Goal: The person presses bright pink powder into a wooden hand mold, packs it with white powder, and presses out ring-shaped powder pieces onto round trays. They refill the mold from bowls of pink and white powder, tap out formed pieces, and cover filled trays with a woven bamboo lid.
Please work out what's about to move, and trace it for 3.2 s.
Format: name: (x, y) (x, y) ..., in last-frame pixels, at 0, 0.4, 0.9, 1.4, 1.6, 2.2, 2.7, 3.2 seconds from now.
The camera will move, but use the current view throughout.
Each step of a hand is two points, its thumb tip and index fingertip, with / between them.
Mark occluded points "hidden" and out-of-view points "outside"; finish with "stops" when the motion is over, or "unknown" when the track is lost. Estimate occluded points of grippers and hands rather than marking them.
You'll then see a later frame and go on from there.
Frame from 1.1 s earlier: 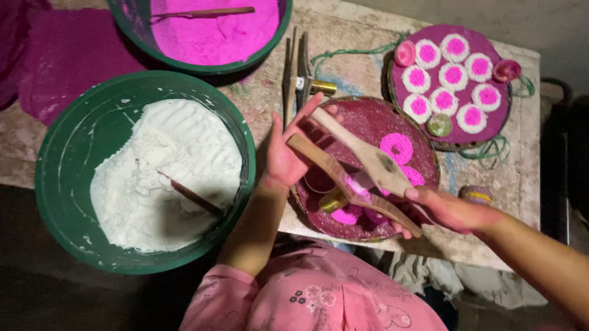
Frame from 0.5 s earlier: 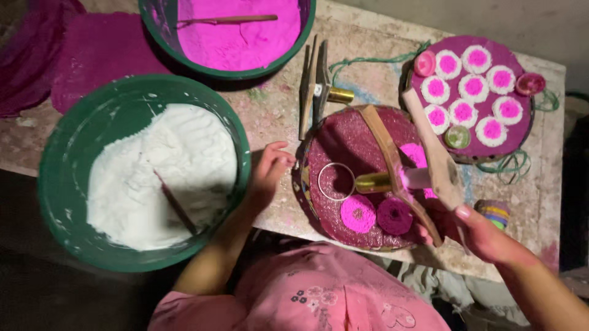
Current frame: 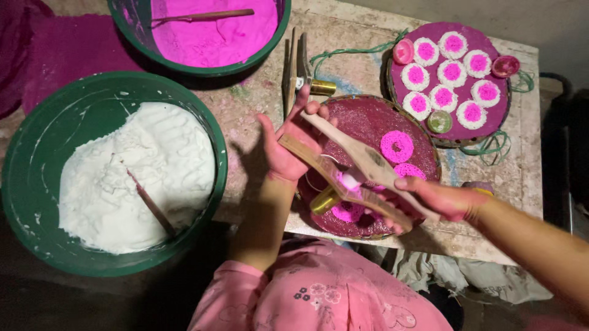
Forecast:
wooden hand press with brass nozzle: (354, 177) (342, 155) (346, 155) (330, 153) (344, 158) (448, 143) (463, 165) (436, 161)
thin white ring: (322, 174) (322, 174) (322, 174) (322, 174) (322, 174) (327, 173) (329, 153) (327, 135)
left hand: (260, 115)/(305, 95) (261, 106)/(277, 110) (275, 112)/(287, 117) (257, 101)/(271, 110) (275, 110)/(288, 117) (324, 197)/(331, 146) (328, 178)/(326, 126) (318, 139)/(323, 111)
right hand: (394, 180)/(377, 209) (370, 165)/(372, 190) (369, 171)/(374, 180) (351, 170)/(357, 181) (366, 173)/(375, 184) (475, 189)/(429, 175) (483, 214)/(433, 193) (460, 205)/(413, 196)

